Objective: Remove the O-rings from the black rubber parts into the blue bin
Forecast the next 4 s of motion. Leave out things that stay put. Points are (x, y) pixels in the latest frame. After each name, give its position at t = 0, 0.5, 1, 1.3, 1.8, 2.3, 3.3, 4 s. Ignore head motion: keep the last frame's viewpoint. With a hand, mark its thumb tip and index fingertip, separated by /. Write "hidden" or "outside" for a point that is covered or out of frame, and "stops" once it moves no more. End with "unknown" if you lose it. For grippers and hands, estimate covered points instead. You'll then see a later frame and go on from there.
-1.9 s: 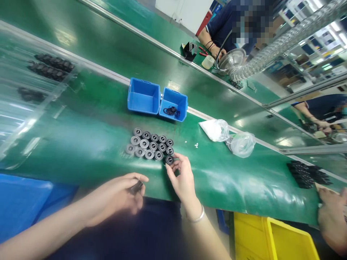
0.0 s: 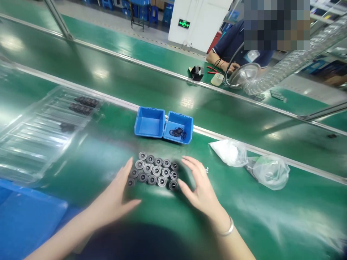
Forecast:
bunch of black O-rings: (177, 132) (177, 132) (177, 132) (177, 132) (181, 128) (180, 122) (181, 124) (155, 144)
left hand: (136, 195)/(131, 162) (140, 183)/(140, 151) (159, 148)/(163, 137) (157, 146)/(160, 138) (165, 142)/(171, 132) (179, 126)/(188, 117) (188, 125)/(189, 123) (161, 145)/(164, 140)
right hand: (181, 180)/(182, 162) (173, 178)/(174, 157) (174, 135)/(182, 130) (177, 133)/(181, 131) (180, 129)/(182, 129) (181, 127)/(181, 128) (184, 122)/(181, 121) (163, 142)/(162, 140)

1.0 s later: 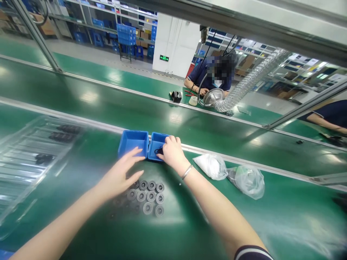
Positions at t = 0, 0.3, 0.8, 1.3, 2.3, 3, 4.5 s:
bunch of black O-rings: (160, 151) (161, 150) (164, 147) (162, 142) (162, 144) (137, 167) (106, 198)
left hand: (141, 170)/(145, 159) (139, 169)/(143, 159) (146, 163)/(152, 153) (160, 146)/(168, 137) (167, 144)/(169, 142) (142, 167)/(146, 162) (112, 194)/(118, 188)
right hand: (158, 154)/(165, 149) (161, 152)/(165, 150) (163, 148)/(165, 148) (162, 147)/(163, 147) (164, 142)/(162, 141) (143, 164)/(143, 162) (130, 184)/(130, 188)

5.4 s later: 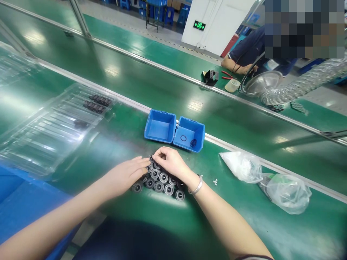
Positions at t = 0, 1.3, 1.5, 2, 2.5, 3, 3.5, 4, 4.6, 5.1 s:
right hand: (154, 157)/(155, 160) (156, 153)/(149, 152) (157, 154)/(149, 151) (153, 150)/(148, 153) (154, 152)/(149, 151) (154, 155)/(148, 152) (154, 155)/(148, 151) (153, 158)/(149, 152) stops

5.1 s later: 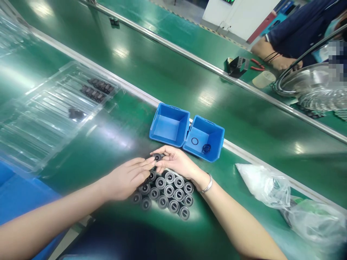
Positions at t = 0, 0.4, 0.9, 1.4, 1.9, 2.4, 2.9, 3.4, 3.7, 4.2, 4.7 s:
black round rubber part: (137, 198) (137, 198) (137, 198) (137, 198) (137, 198) (145, 194) (152, 191) (159, 187) (157, 189) (129, 197) (127, 196)
black round rubber part: (157, 158) (156, 159) (153, 159) (148, 157) (146, 159) stops
black round rubber part: (146, 204) (146, 204) (146, 204) (146, 204) (146, 204) (145, 205) hidden hidden hidden (181, 209) (181, 209)
black round rubber part: (152, 176) (152, 176) (152, 176) (152, 176) (152, 176) (152, 176) (178, 186) (199, 194) stops
black round rubber part: (163, 201) (163, 201) (163, 201) (163, 201) (163, 201) (162, 202) (181, 208) (196, 207) stops
black round rubber part: (179, 182) (179, 182) (179, 182) (179, 182) (192, 185) (204, 188) (216, 192) (217, 189) stops
black round rubber part: (189, 188) (189, 188) (189, 188) (189, 188) (200, 193) (212, 198) (224, 204) stops
black round rubber part: (188, 200) (188, 200) (188, 200) (188, 200) (200, 201) (212, 202) (227, 217) (232, 218) stops
bunch of black O-rings: hidden hidden hidden hidden (124, 170) (134, 196) (173, 206) (129, 189) (125, 193) (111, 208) (110, 213)
left hand: (139, 177)/(151, 175) (137, 174)/(147, 175) (138, 176)/(148, 176) (130, 175)/(143, 175) (130, 169)/(135, 167) (136, 191)/(144, 192) (172, 201)/(180, 203) (135, 187)/(138, 184) (128, 190)/(132, 186) (118, 203)/(124, 195) (111, 206)/(121, 207)
right hand: (155, 165)/(152, 154) (156, 166)/(151, 152) (156, 160)/(150, 154) (153, 159)/(151, 152) (151, 186)/(153, 173) (157, 213)/(163, 178) (175, 224)/(185, 191) (165, 203)/(161, 184) (158, 201)/(154, 185) (120, 213)/(124, 208) (117, 218)/(126, 216)

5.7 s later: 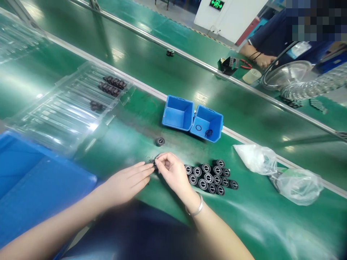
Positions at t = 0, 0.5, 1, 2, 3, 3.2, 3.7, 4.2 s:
black round rubber part: (156, 163) (155, 167) (156, 168) (156, 167) (157, 165) (156, 165) (153, 152) (158, 146)
left hand: (143, 182)/(152, 181) (142, 184)/(152, 183) (146, 187)/(153, 186) (146, 187)/(151, 184) (146, 185)/(152, 183) (145, 184)/(150, 183) (144, 171)/(148, 172) (142, 161)/(152, 164)
right hand: (156, 160)/(158, 165) (152, 162)/(153, 163) (161, 166)/(154, 160) (157, 163)/(151, 163) (162, 162)/(155, 160) (160, 162)/(155, 162) (163, 164)/(160, 155) (184, 165)/(183, 158)

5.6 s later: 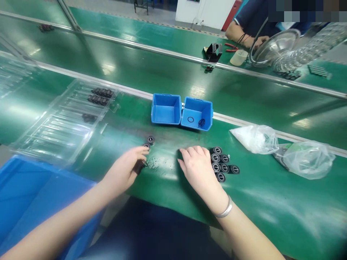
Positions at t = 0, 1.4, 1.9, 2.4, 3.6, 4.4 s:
left hand: (138, 162)/(147, 162) (144, 169)/(148, 168) (145, 180)/(156, 178) (145, 183)/(154, 181) (150, 189)/(153, 190) (152, 188)/(154, 191)
right hand: (181, 158)/(181, 150) (158, 163)/(160, 167) (159, 160)/(161, 164) (155, 160)/(156, 162) (159, 161)/(156, 159) (159, 162)/(158, 160)

